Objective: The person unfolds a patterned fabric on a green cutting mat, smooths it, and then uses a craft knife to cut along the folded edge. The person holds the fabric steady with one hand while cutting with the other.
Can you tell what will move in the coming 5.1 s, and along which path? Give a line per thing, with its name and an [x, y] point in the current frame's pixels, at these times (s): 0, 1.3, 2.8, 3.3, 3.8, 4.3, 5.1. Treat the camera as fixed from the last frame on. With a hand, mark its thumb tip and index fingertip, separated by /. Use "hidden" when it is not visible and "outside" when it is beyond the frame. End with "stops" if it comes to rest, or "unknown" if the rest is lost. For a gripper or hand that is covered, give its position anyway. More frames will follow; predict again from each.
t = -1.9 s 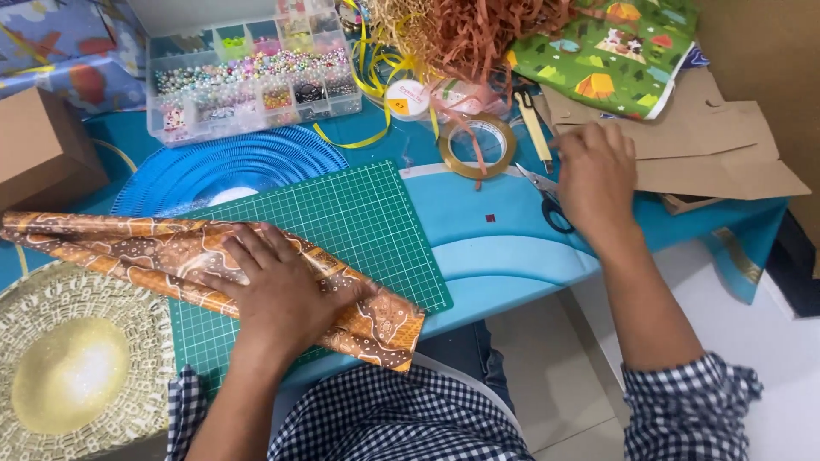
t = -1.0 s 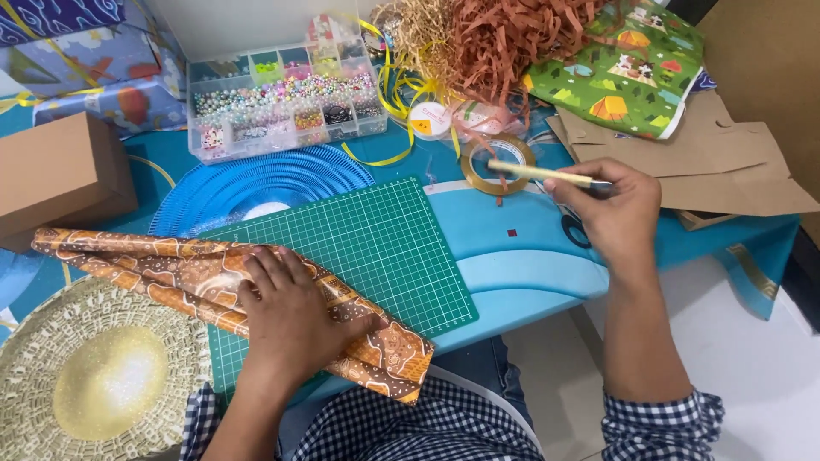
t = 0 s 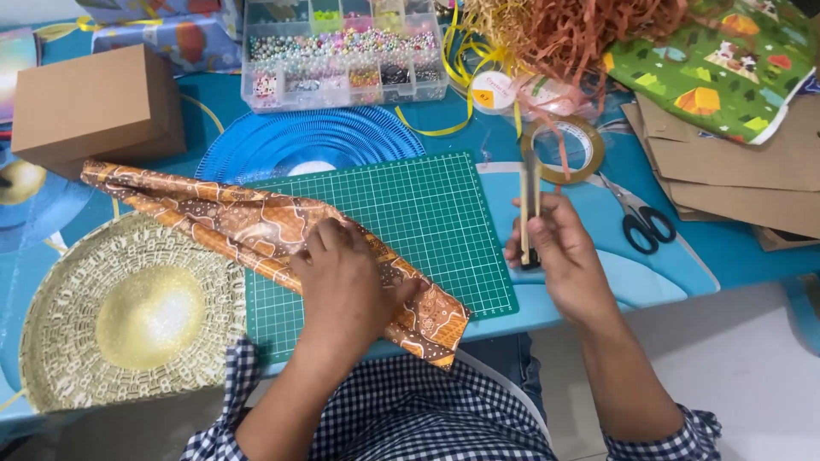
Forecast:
orange-brown patterned wrapping sheet: [279, 241] [272, 258] [358, 201] [349, 170] [350, 164] [351, 164] [336, 146]
cream-yellow craft knife: [529, 211] [525, 267] [394, 158] [507, 188] [502, 222] [499, 234] [537, 220]
left hand: [422, 290]/[346, 229] [436, 322]/[363, 255] [462, 318]/[427, 234] [444, 289]/[411, 220] [445, 270]/[414, 220] [445, 272]/[416, 210] [441, 264]/[400, 193]
right hand: [534, 219]/[516, 204] [544, 289]/[500, 286] [396, 182]/[403, 184] [510, 230]/[481, 214] [508, 264]/[477, 248] [510, 263]/[486, 279] [539, 247]/[525, 242]

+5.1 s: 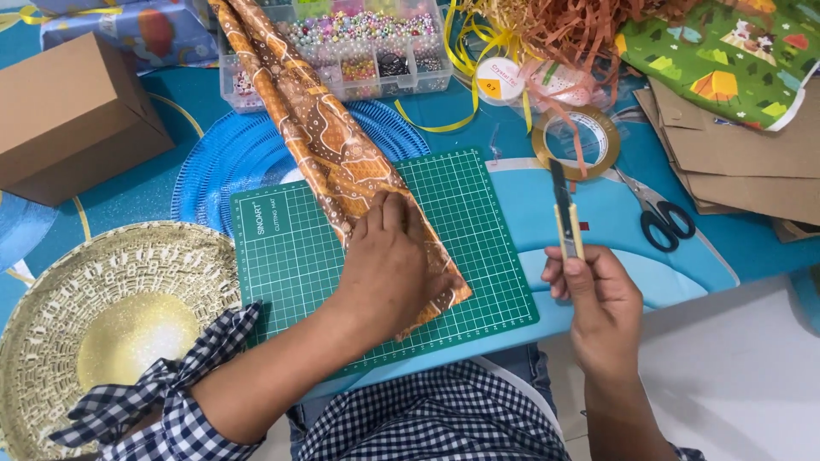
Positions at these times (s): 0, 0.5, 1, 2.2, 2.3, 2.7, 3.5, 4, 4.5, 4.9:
orange-brown patterned wrapping sheet: [338, 154] [338, 149] [339, 150] [341, 154] [339, 154] [338, 154] [338, 155] [342, 166] [347, 173] [347, 173]
cream-yellow craft knife: [569, 233] [550, 245] [566, 316] [534, 339] [533, 338] [536, 338] [534, 335] [525, 337] stops
left hand: [457, 275]/[410, 201] [473, 279]/[409, 213] [468, 305]/[425, 231] [459, 276]/[424, 233] [458, 276]/[424, 233] [457, 275]/[423, 232] [460, 278]/[423, 231] [459, 280]/[423, 238] [464, 293]/[418, 210] [464, 294]/[419, 209]
right hand: [569, 260]/[551, 252] [545, 263]/[554, 247] [566, 335]/[575, 307] [552, 358]/[561, 337] [552, 357]/[561, 337] [553, 359]/[562, 337] [549, 356]/[558, 334] [539, 356]/[545, 334] stops

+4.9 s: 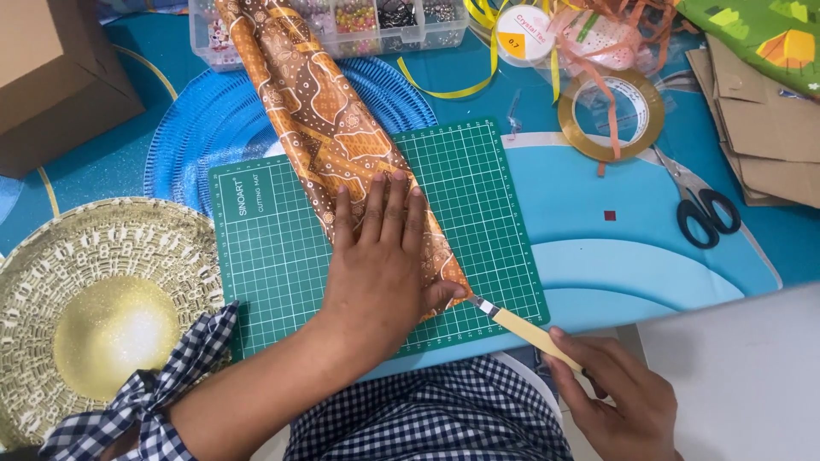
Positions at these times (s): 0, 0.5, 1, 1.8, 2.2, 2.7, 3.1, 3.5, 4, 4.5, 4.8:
orange-brown patterned wrapping sheet: [338, 147] [335, 140] [338, 143] [340, 153] [341, 154] [341, 156] [345, 158] [346, 155] [345, 158] [349, 167] [351, 194]
cream-yellow craft knife: [532, 337] [531, 333] [528, 329] [521, 324] [517, 321] [515, 315] [512, 309] [509, 295] [508, 286] [504, 284] [505, 320]
left hand: [467, 287]/[420, 191] [464, 290]/[420, 192] [462, 293]/[418, 193] [460, 305]/[418, 200] [459, 309]/[417, 205] [458, 314]/[418, 206] [456, 317]/[417, 208] [456, 317]/[414, 204] [458, 318]/[414, 203] [452, 331]/[417, 215] [446, 373]/[413, 235]
right hand: [547, 365]/[557, 333] [547, 364]/[557, 331] [545, 356]/[552, 328] [538, 352]/[544, 320] [534, 348]/[541, 318] [534, 341]/[540, 314] [530, 337]/[536, 308] [528, 324]/[532, 297] [525, 312]/[530, 286] [522, 310]/[526, 284] [521, 347]/[529, 312]

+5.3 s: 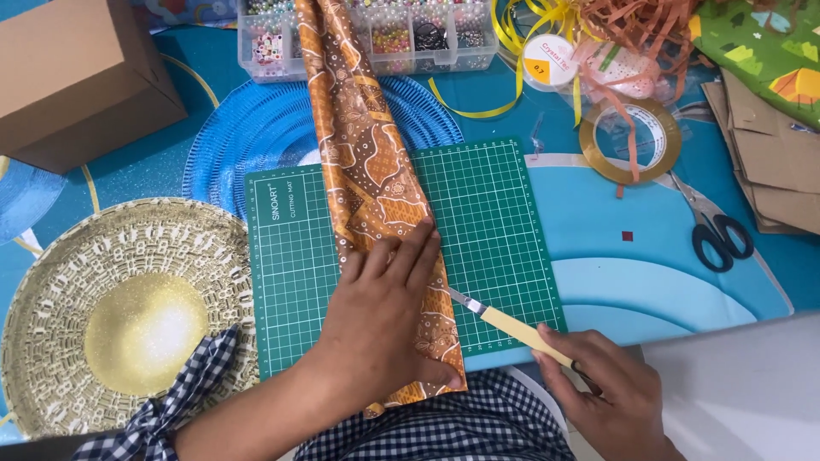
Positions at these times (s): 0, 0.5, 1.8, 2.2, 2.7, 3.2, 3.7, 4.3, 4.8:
cream-yellow craft knife: [520, 333] [519, 330] [515, 302] [512, 291] [508, 279] [506, 273] [505, 265] [503, 267] [504, 298]
left hand: [458, 387]/[436, 236] [457, 386]/[435, 229] [457, 389]/[432, 214] [456, 390]/[431, 214] [459, 391]/[433, 214] [461, 390]/[432, 212] [460, 390]/[434, 212] [451, 403]/[435, 227] [427, 322]/[426, 221]
right hand: [536, 360]/[543, 326] [535, 356]/[545, 327] [531, 324]/[537, 303] [529, 314]/[533, 292] [526, 304]/[528, 278] [524, 297]/[526, 269] [522, 292]/[523, 262] [522, 289]/[522, 267] [523, 322]/[521, 292]

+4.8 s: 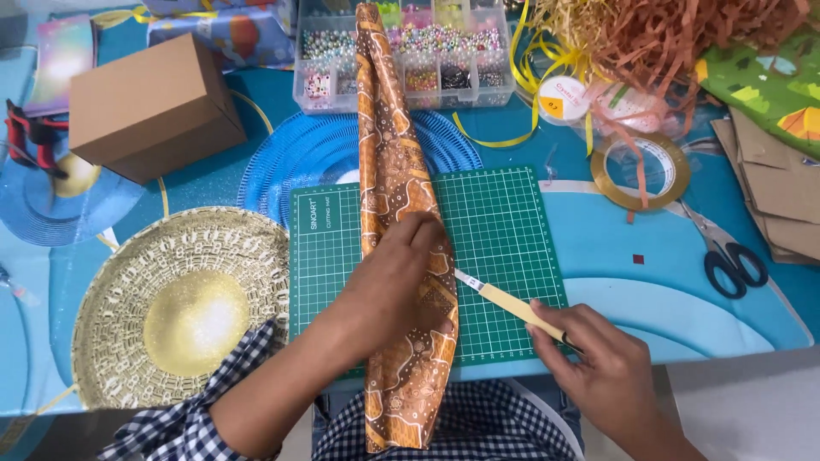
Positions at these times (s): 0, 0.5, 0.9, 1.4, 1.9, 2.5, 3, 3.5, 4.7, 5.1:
orange-brown patterned wrapping sheet: [402, 228] [402, 224] [402, 224] [404, 225] [403, 226] [404, 228] [404, 228] [404, 228] [407, 227] [403, 263]
cream-yellow craft knife: [516, 309] [517, 306] [517, 303] [513, 293] [512, 290] [511, 285] [509, 270] [508, 259] [508, 248] [504, 299]
left hand: [443, 329]/[446, 235] [447, 332]/[446, 202] [447, 332]/[446, 198] [449, 334]/[447, 196] [447, 336]/[449, 201] [449, 336]/[453, 216] [450, 338]/[453, 207] [449, 338]/[451, 202] [452, 336]/[446, 192] [437, 394]/[449, 237]
right hand: [533, 333]/[532, 304] [534, 333]/[532, 303] [534, 331]/[533, 299] [529, 318]/[528, 288] [530, 313]/[531, 290] [529, 307]/[528, 282] [525, 293]/[525, 268] [523, 282]/[523, 256] [522, 270]/[523, 243] [522, 323]/[519, 293]

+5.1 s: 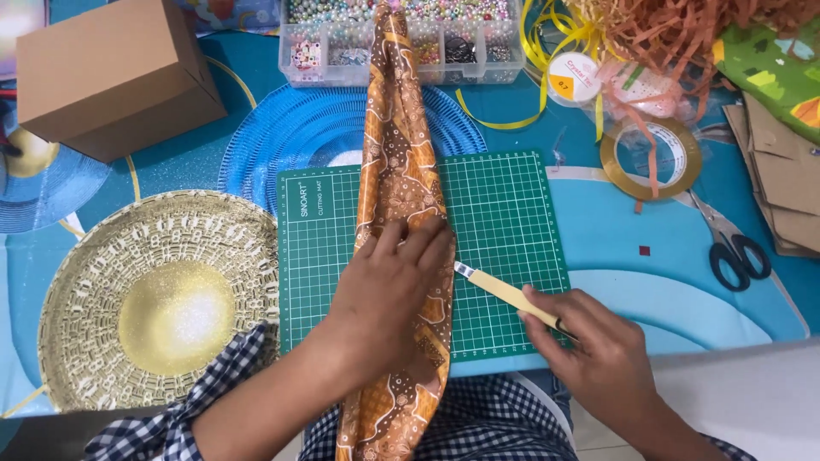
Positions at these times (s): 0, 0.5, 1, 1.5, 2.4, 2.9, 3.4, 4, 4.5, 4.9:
orange-brown patterned wrapping sheet: [401, 254] [402, 257] [401, 255] [399, 257] [401, 253] [400, 254] [401, 253] [403, 253] [403, 260] [402, 286]
cream-yellow craft knife: [509, 295] [513, 298] [512, 295] [510, 293] [511, 269] [512, 258] [515, 252] [515, 241] [519, 244] [520, 276]
left hand: [436, 389]/[450, 227] [435, 323]/[447, 208] [441, 323]/[450, 188] [438, 323]/[456, 208] [439, 326]/[458, 197] [438, 326]/[458, 197] [438, 325]/[451, 187] [427, 324]/[444, 188] [431, 330]/[455, 177] [432, 366]/[449, 208]
right hand: [527, 319]/[525, 288] [531, 323]/[529, 292] [530, 320]/[530, 290] [528, 317]/[529, 291] [528, 292]/[530, 267] [528, 281]/[530, 255] [528, 276]/[531, 249] [532, 258]/[531, 242] [530, 262]/[533, 245] [532, 294]/[532, 280]

